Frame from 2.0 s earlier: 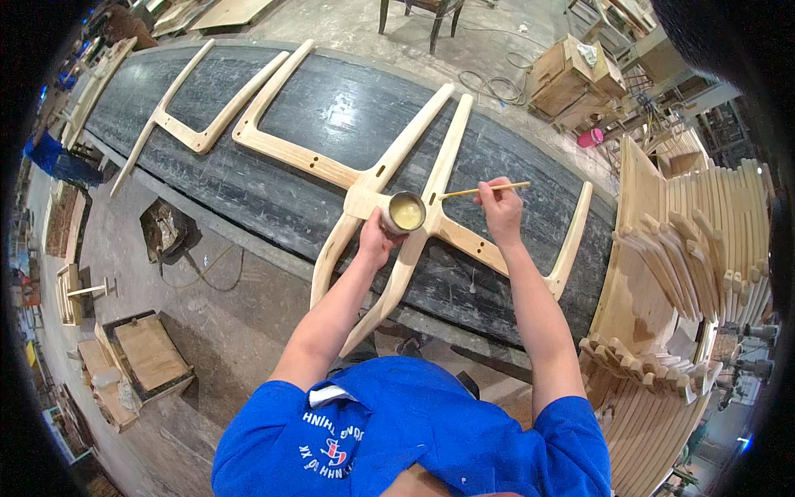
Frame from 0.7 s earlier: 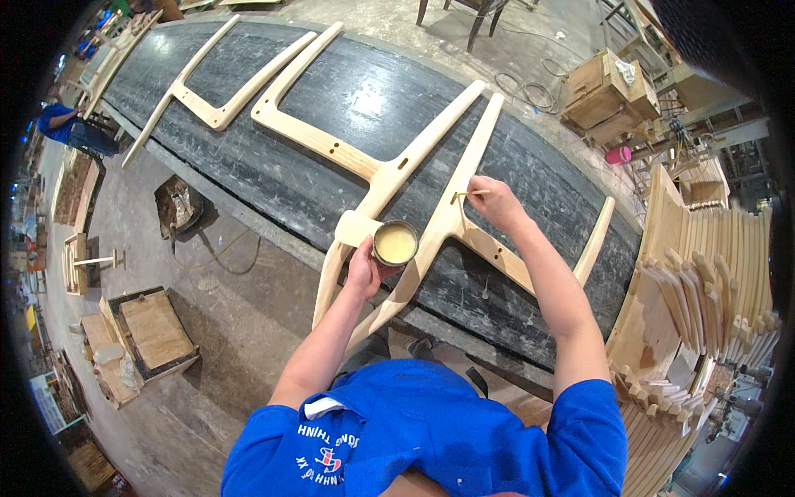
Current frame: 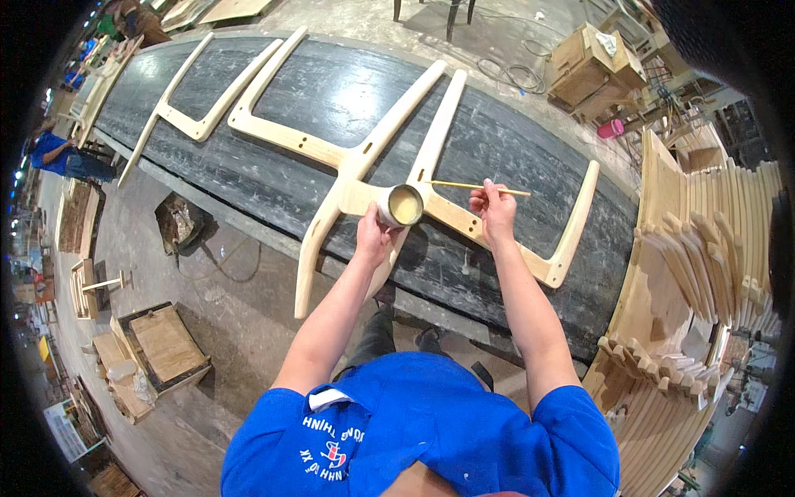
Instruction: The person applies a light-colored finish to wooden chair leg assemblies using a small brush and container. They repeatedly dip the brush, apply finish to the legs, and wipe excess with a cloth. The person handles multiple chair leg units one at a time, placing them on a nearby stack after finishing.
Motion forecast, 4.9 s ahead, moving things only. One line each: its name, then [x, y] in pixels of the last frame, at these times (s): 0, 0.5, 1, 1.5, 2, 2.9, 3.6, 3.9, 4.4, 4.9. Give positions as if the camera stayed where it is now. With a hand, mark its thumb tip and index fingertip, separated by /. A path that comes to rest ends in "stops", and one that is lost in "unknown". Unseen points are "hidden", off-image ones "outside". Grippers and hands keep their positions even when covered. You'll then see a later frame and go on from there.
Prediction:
glue cup with flat wooden paddle: [402, 205] [438, 215] [466, 217] [412, 236] [404, 251] [407, 257] [496, 249] [516, 250] [533, 258] [477, 276]
thin wooden brush: [477, 188] [510, 219] [515, 231] [507, 218] [496, 217] [500, 221] [552, 256] [584, 277] [606, 276] [579, 276]
left hand: [373, 201]/[390, 201] [408, 208]/[426, 206] [438, 208]/[457, 208] [384, 236]/[406, 230] [379, 250]/[400, 242] [381, 256]/[401, 248] [471, 242]/[484, 237] [493, 247]/[506, 241] [512, 253]/[524, 250] [458, 275]/[474, 268]
right hand: [488, 179]/[485, 187] [524, 213]/[520, 217] [531, 223]/[527, 232] [501, 215]/[508, 218] [489, 216]/[497, 216] [503, 223]/[497, 224] [561, 247]/[557, 253] [594, 276]/[592, 274] [615, 271]/[609, 275] [576, 275]/[580, 277]

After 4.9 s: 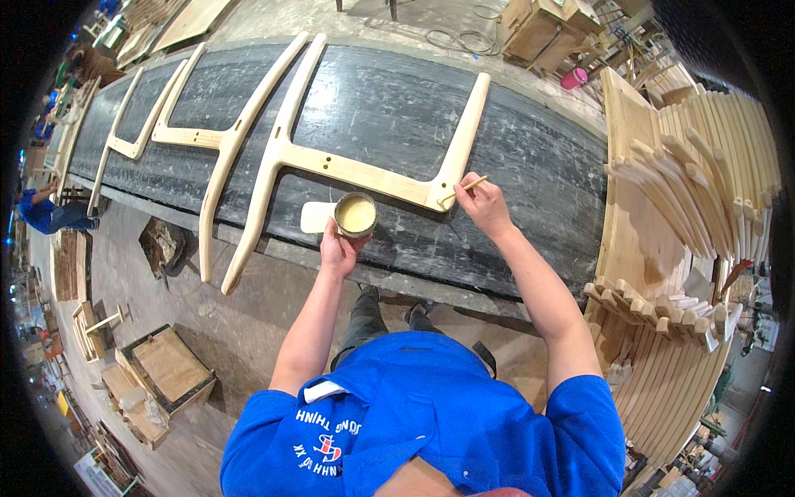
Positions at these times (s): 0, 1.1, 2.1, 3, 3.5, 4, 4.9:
glue cup with flat wooden paddle: [354, 215] [354, 226] [378, 224] [363, 311] [354, 297] [319, 309] [394, 283]
thin wooden brush: [463, 189] [459, 177] [596, 173] hidden hidden hidden [641, 424]
left hand: [329, 215]/[351, 207] [332, 225]/[349, 215] [357, 222]/[375, 213] [345, 326]/[359, 304] [330, 309]/[352, 290] [299, 314]/[318, 298] [375, 288]/[393, 274]
right hand: [457, 188]/[466, 190] [451, 177]/[461, 178] [624, 172]/[609, 170] [687, 268]/[685, 261] unknown

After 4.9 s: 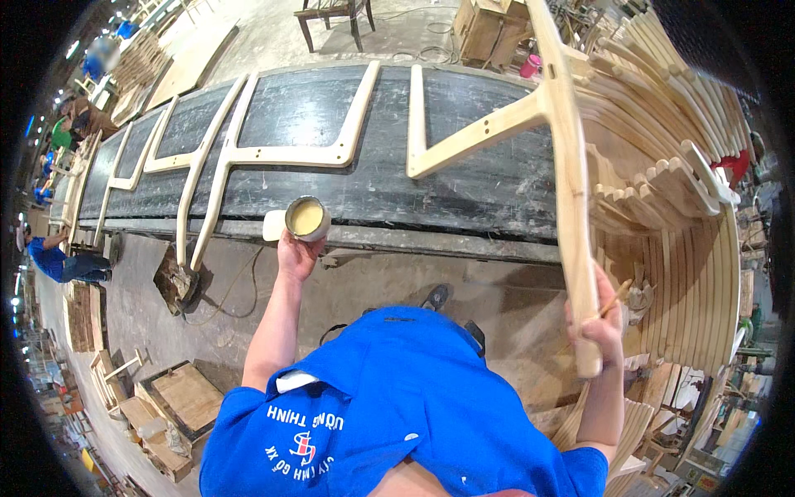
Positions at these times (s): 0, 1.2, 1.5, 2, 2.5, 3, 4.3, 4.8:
glue cup with flat wooden paddle: [306, 219] [387, 188] [378, 177] [393, 159] [340, 201] [332, 213] [398, 173] [442, 169]
thin wooden brush: [615, 299] [426, 151] [427, 150] [433, 152] [406, 138] [397, 141] [439, 140] [503, 161]
h-shaped wooden chair side frame: [487, 128] [480, 175] stops
left hand: [288, 222]/[304, 212] [358, 186]/[375, 183] [349, 176]/[367, 173] [365, 158]/[382, 156] [319, 203]/[335, 195] [312, 216]/[327, 206] [370, 172]/[385, 171] [415, 166]/[432, 164]
right hand: [597, 325]/[592, 261] [421, 154]/[421, 156] [435, 140]/[432, 145] [442, 144]/[441, 150] [400, 137]/[408, 140] [392, 142]/[398, 141] [434, 139]/[434, 142] [511, 157]/[508, 157]

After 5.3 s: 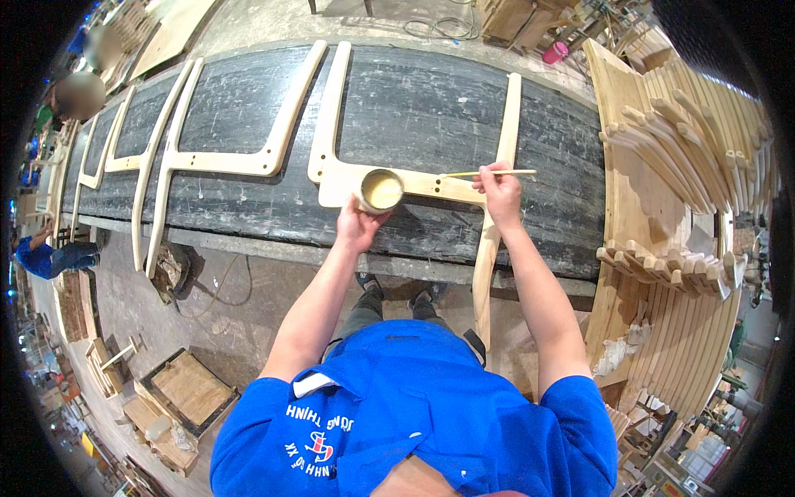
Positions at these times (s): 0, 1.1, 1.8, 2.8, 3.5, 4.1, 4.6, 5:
glue cup with flat wooden paddle: [380, 190] [340, 212] [434, 196] [471, 183] [400, 209] [392, 212] [404, 217] [482, 228]
thin wooden brush: [484, 173] [450, 173] [493, 187] [557, 180] [517, 173] [521, 167] [667, 202] [760, 249]
left hand: [352, 191]/[372, 185] [321, 214]/[337, 204] [403, 190]/[417, 186] [447, 180]/[463, 177] [380, 212]/[396, 202] [371, 211]/[388, 201] [387, 217]/[400, 207] [505, 228]/[513, 211]
right hand: [483, 167]/[484, 172] [445, 176]/[451, 173] [485, 185]/[484, 189] [561, 174]/[558, 179] [510, 172]/[514, 172] [517, 169]/[522, 169] [565, 176]/[567, 173] [756, 263]/[761, 263]

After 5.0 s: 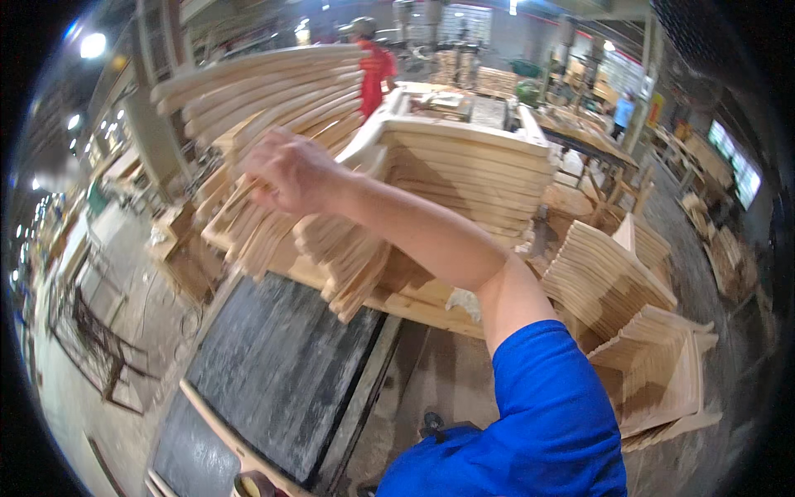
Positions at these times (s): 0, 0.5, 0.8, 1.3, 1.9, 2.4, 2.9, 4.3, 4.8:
glue cup with flat wooden paddle: [252, 486] hidden hidden hidden hidden hidden outside [252, 459] [241, 440]
thin wooden brush: [234, 201] [311, 170] [365, 153] [452, 134] [315, 184] [236, 315] [214, 365] [243, 416] [246, 409]
h-shaped wooden chair side frame: [435, 129] [473, 128] [473, 142] [425, 177] [286, 307] [228, 363] [242, 389] [271, 408] [271, 408]
left hand: [260, 469]/[253, 456] [317, 349]/[314, 336] [336, 333]/[335, 321] [298, 405]/[297, 389] [267, 486]/[262, 470] outside outside [246, 478]/[248, 462] [235, 459]/[237, 445]
right hand: [258, 199]/[263, 178] [460, 154]/[470, 131] [448, 159]/[464, 139] [394, 219]/[412, 173] [277, 350]/[255, 301] [247, 396]/[225, 381] [255, 416]/[233, 401] [240, 409]/[241, 410] [241, 399]/[246, 403]

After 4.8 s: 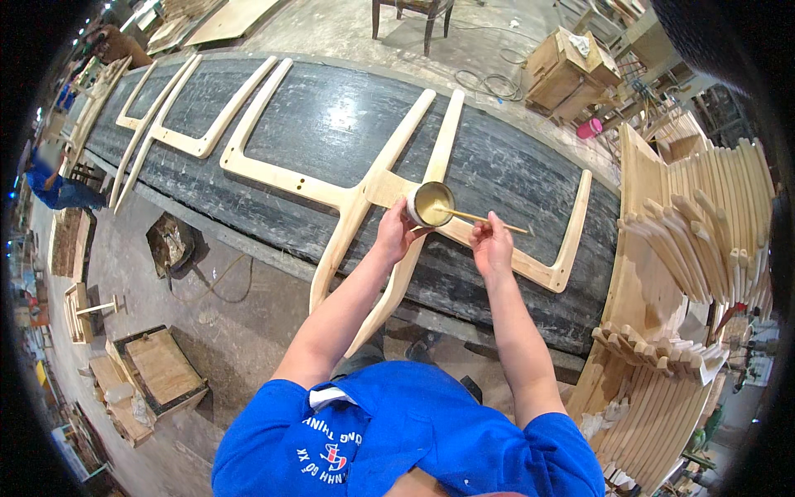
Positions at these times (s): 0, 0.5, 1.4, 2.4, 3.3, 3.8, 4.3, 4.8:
glue cup with flat wooden paddle: [431, 205] [384, 213] [374, 226] [443, 219] [407, 238] [402, 246] [402, 252] [447, 246]
thin wooden brush: [482, 219] [461, 178] [441, 169] [509, 224] [500, 228] [494, 225] [484, 223] [526, 242]
left hand: [400, 197]/[420, 197] [359, 212]/[376, 208] [349, 224]/[368, 217] [416, 214]/[434, 209] [381, 237]/[401, 231] [378, 246]/[397, 238] [380, 251]/[398, 242] [421, 243]/[435, 237]
right hand: [493, 212]/[490, 219] [455, 174]/[462, 178] [430, 173]/[441, 175] [520, 222]/[517, 222] [495, 226]/[502, 230] [489, 224]/[496, 226] [479, 222]/[485, 222] [521, 243]/[522, 242]

